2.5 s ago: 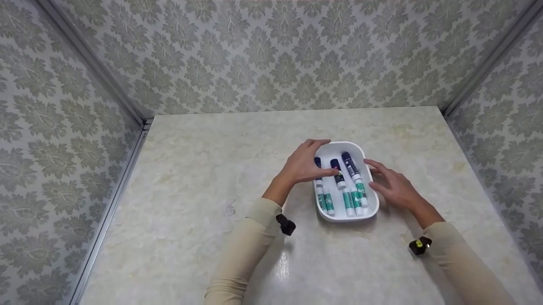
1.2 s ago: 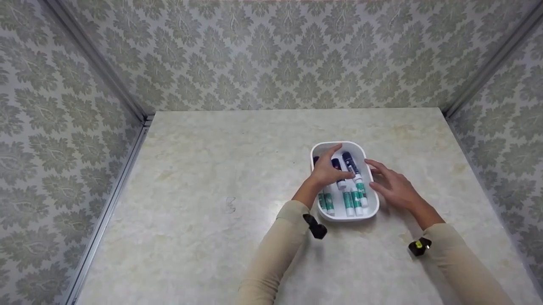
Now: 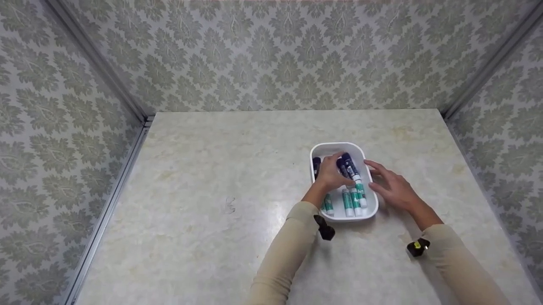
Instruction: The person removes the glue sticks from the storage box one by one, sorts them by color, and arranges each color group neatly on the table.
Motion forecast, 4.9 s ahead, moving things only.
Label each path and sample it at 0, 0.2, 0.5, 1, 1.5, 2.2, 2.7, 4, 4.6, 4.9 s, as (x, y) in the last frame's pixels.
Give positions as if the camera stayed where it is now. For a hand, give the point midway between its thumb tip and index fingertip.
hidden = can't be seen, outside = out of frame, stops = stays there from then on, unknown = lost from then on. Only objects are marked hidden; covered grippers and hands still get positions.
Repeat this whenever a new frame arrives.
dark blue glue stick: (343, 171) (344, 172) (344, 172) (345, 172) (345, 172) (346, 168) (347, 159) (319, 149) (292, 149) (281, 149)
left hand: (343, 166) (343, 167) (342, 168) (341, 170) (341, 169) (343, 165) (345, 157) (315, 147) (289, 147) (278, 147)

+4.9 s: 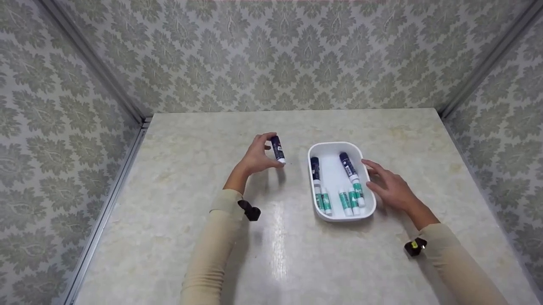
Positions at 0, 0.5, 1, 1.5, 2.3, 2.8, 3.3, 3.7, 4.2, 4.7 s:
dark blue glue stick: (278, 149) (267, 151) (263, 157) (261, 163) stops
left hand: (276, 147) (264, 149) (263, 155) (260, 160) (259, 161) (262, 158) (269, 147) (283, 142) (299, 143) (320, 146)

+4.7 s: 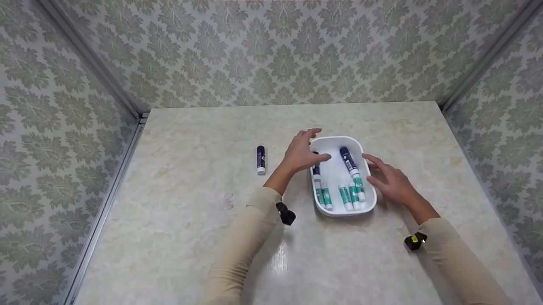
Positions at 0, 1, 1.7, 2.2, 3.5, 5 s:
left hand: (320, 141) (343, 148) (345, 153) (345, 156) (344, 160) (343, 150)

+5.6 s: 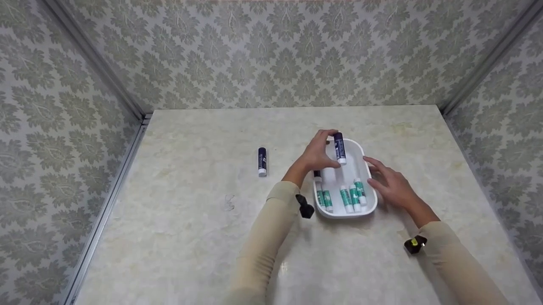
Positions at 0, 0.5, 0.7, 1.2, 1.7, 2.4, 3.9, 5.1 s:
dark blue glue stick: (340, 148) (326, 143) (321, 141) (305, 138) (288, 139) (264, 143) (254, 160) (252, 161)
left hand: (335, 146) (320, 141) (314, 140) (299, 137) (282, 137) (259, 142) (249, 158) (251, 156)

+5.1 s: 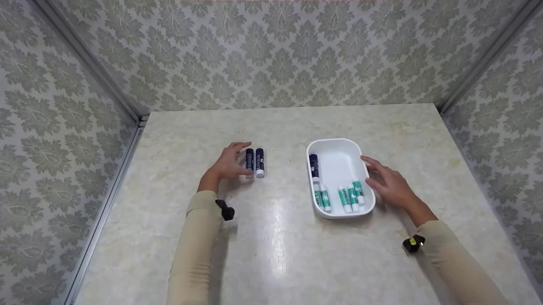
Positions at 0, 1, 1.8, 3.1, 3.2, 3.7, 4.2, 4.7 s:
dark blue glue stick: (314, 169) (314, 169) (314, 169) (314, 169) (314, 169) (314, 169) (330, 166) (348, 168)
left hand: (249, 157) (276, 148) (314, 150) (340, 152) (341, 153) stops

